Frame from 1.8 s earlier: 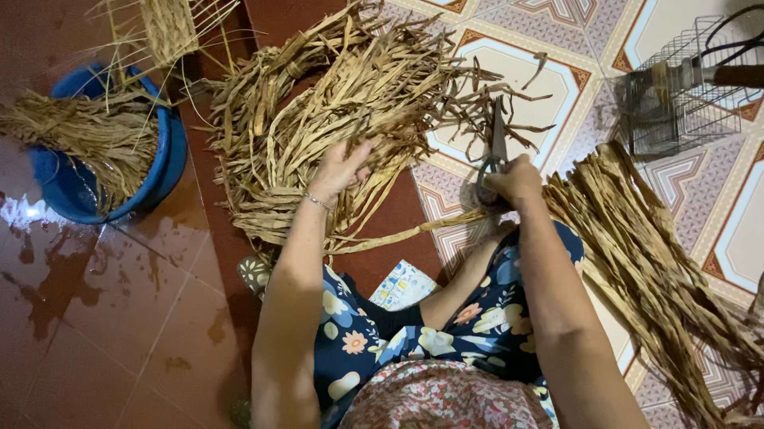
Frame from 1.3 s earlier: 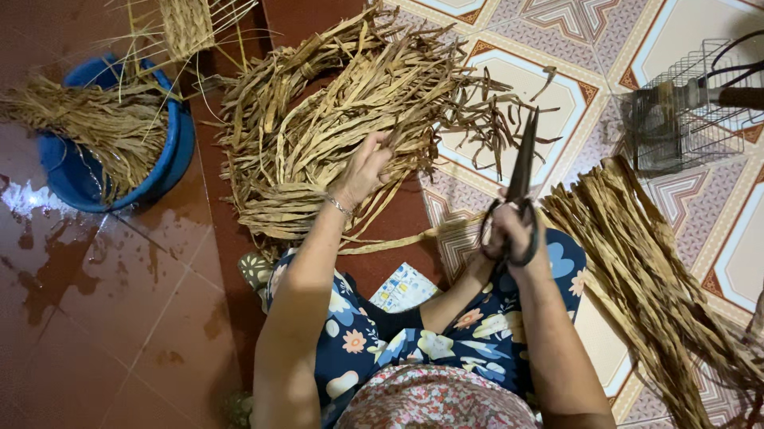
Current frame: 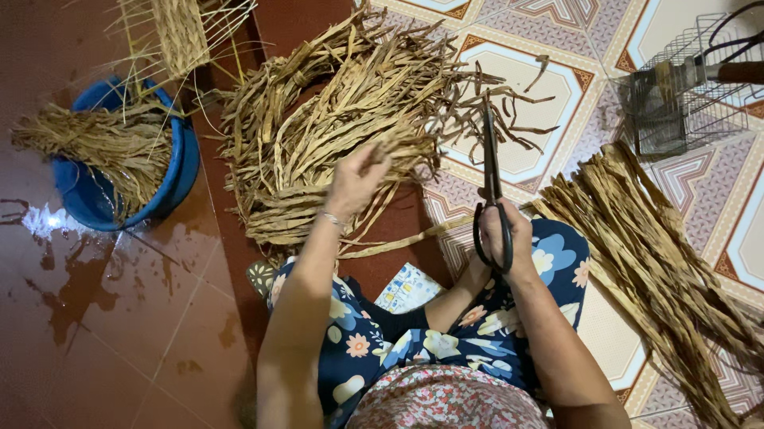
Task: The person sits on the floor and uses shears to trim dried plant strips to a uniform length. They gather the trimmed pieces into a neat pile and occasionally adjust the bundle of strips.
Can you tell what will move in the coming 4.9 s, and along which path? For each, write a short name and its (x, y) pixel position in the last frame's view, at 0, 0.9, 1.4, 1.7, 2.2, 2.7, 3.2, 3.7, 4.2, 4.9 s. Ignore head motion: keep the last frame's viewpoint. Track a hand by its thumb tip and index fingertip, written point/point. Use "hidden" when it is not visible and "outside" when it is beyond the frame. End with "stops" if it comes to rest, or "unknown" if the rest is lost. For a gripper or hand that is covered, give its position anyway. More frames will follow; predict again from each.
large black-handled shears: (492, 197) (445, 237) (463, 190) (480, 187) (502, 188) (437, 236) (438, 230) (436, 213) (447, 215) (493, 201)
bundle of long dried strips: (370, 164) (354, 189) (354, 179) (354, 176) (349, 174) (351, 177) (351, 179) (354, 180) (356, 178) (349, 165)
left hand: (390, 162)/(392, 153) (369, 196)/(380, 173) (364, 191)/(369, 172) (363, 185)/(368, 173) (362, 176)/(361, 177) (366, 184)/(370, 163) (366, 186)/(370, 169) (369, 186)/(375, 173) (373, 178)/(374, 182) (363, 163)/(363, 168)
right hand: (488, 206)/(480, 214) (478, 231)/(426, 257) (481, 201)/(446, 213) (502, 194)/(463, 184) (519, 187)/(482, 183) (455, 243)/(427, 254) (469, 230)/(417, 228) (458, 203)/(417, 214) (463, 220)/(429, 206) (508, 204)/(471, 194)

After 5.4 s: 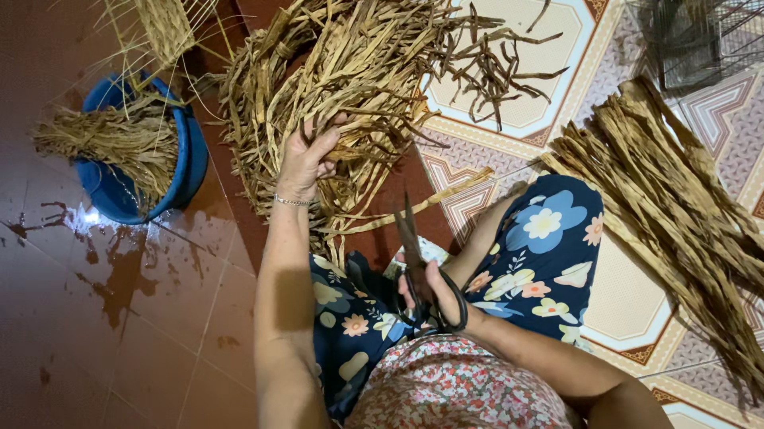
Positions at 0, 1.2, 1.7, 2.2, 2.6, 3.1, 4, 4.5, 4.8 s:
large black-handled shears: (418, 269) (421, 207) (428, 199) (440, 194) (455, 203) (412, 188) (412, 207) (419, 206) (419, 206)
bundle of long dried strips: (325, 137) (340, 145) (343, 148) (350, 146) (325, 141) (321, 157) (298, 145) (344, 179) (376, 183)
left hand: (337, 132)/(338, 119) (342, 135)/(354, 134) (346, 141)/(349, 144) (362, 138)/(360, 149) (328, 131)/(332, 135) (324, 158)/(329, 134) (307, 147)/(319, 108) (362, 186)/(371, 118) (394, 203)/(385, 132)
right hand: (437, 261)/(399, 254) (428, 218)/(414, 190) (432, 217)/(419, 179) (447, 195)/(425, 195) (464, 210)/(440, 197) (436, 180)/(393, 185) (409, 227)/(416, 188) (388, 209)/(387, 188) (397, 192)/(395, 176)

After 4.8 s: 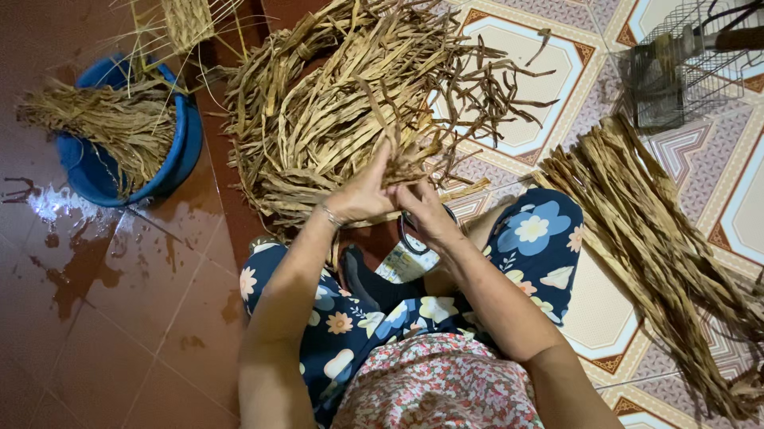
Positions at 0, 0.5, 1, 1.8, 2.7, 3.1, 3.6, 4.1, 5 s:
large black-handled shears: (412, 219) (412, 219) (412, 219) (412, 219) (412, 219) (412, 219) (397, 202) (463, 133) (513, 122)
bundle of long dried strips: (382, 179) (386, 181) (429, 157) (690, 255) (641, 206) stops
single long dried strip: (455, 188) (455, 188) (455, 188) (455, 188) (455, 188) (375, 170) (349, 185) (323, 125) (334, 72)
left hand: (395, 202)/(391, 135) (376, 202)/(360, 137) (342, 184)/(335, 164) (583, 213)/(629, 169) (377, 174)/(376, 170) (388, 218)/(378, 217) (382, 218)/(382, 206) (377, 179)/(375, 182) (373, 161)/(375, 153)
right hand: (399, 191)/(395, 178) (391, 176)/(384, 165) (539, 110)/(514, 127) outside (596, 238)/(636, 197) (606, 190)/(632, 165) (409, 224)/(416, 205) (476, 160)/(487, 147) (509, 162)/(529, 137)

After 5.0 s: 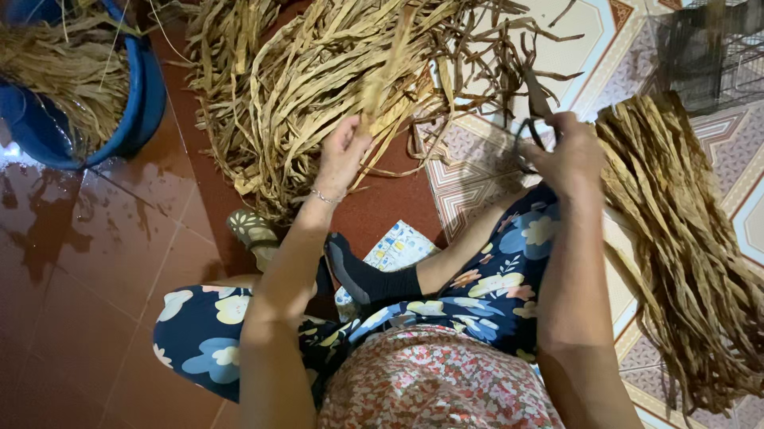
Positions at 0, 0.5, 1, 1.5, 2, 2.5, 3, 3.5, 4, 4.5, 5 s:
large black-handled shears: (540, 110) (525, 115) stops
single long dried strip: (368, 113) (462, 155) hidden hidden hidden hidden hidden hidden hidden hidden hidden
small bunch of dried strips: hidden hidden (486, 156) (453, 146) (472, 153) (464, 153) (457, 147) (464, 154) (460, 153) (450, 153) (449, 159)
left hand: (370, 135)/(373, 125) (447, 179)/(451, 172) (451, 114)/(445, 115) (439, 163)/(436, 161) (385, 147)/(380, 138) (383, 148)/(380, 146) (417, 169)/(416, 178) (370, 142)/(371, 128) (391, 137)/(397, 136) (403, 152)/(415, 151) (399, 130)/(393, 110)
right hand: (524, 151)/(550, 124) (493, 110)/(477, 114) (489, 114)/(488, 127) (473, 117)/(446, 115) (483, 107)/(468, 120) (454, 120)/(456, 123) (463, 117)/(452, 127) (465, 118)/(455, 125) (458, 121)/(444, 120) (447, 129)/(438, 123) (458, 134)/(451, 136)

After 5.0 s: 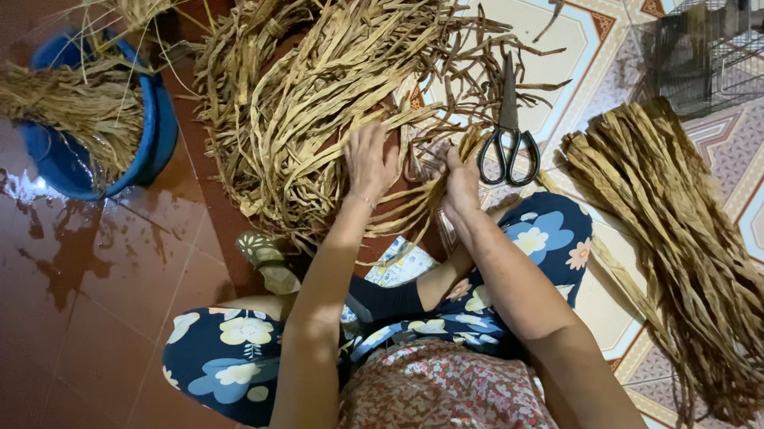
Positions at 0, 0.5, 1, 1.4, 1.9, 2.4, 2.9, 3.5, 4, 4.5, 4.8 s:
small bunch of dried strips: (446, 173) (446, 175) (445, 172) (443, 172) (432, 173) (430, 167) (423, 170) (438, 183) (432, 183) (432, 177) (439, 176)
left hand: (396, 147)/(389, 128) (387, 151)/(382, 149) (389, 134)/(381, 131) (397, 144)/(393, 149) (405, 158)/(413, 175) (409, 170)/(410, 161) (408, 155)/(403, 145) (355, 160)/(346, 145) (345, 157)/(343, 152) (416, 143)/(416, 137) (407, 152)/(405, 143)
right hand: (454, 148)/(447, 150) (443, 147)/(437, 158) (441, 146)/(441, 159) (437, 145)/(434, 155) (424, 150)/(421, 150) (429, 149)/(418, 142) (415, 157)/(411, 150) (435, 141)/(437, 161) (418, 156)/(417, 167) (426, 152)/(425, 148) (439, 147)/(434, 144)

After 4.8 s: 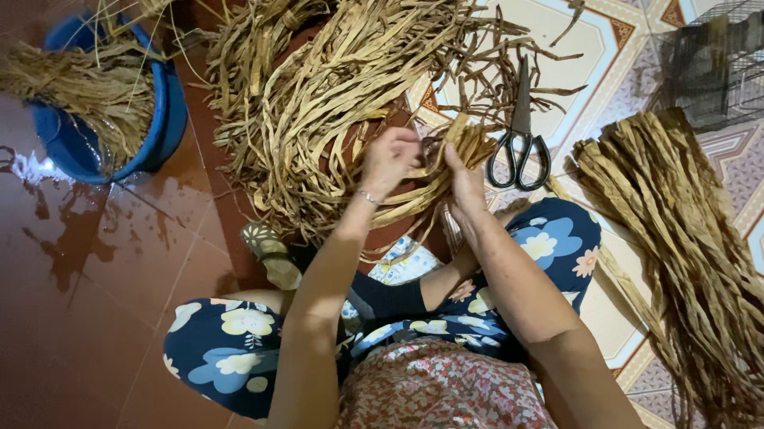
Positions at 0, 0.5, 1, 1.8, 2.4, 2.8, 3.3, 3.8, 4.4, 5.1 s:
left hand: (416, 150)/(414, 141) (380, 155)/(375, 152) (396, 159)/(398, 161) (415, 172)/(421, 159) (423, 156)/(427, 167) (415, 168)/(414, 171) (402, 123)/(397, 119) (421, 133)/(415, 119) (429, 166)/(431, 159) (400, 162)/(397, 158)
right hand: (449, 146)/(444, 143) (433, 152)/(444, 155) (448, 142)/(437, 136) (435, 152)/(439, 143) (434, 158)/(438, 145) (441, 150)/(449, 140) (455, 137)/(449, 151) (458, 137)/(446, 143) (442, 145)/(444, 135) (449, 142)/(446, 149)

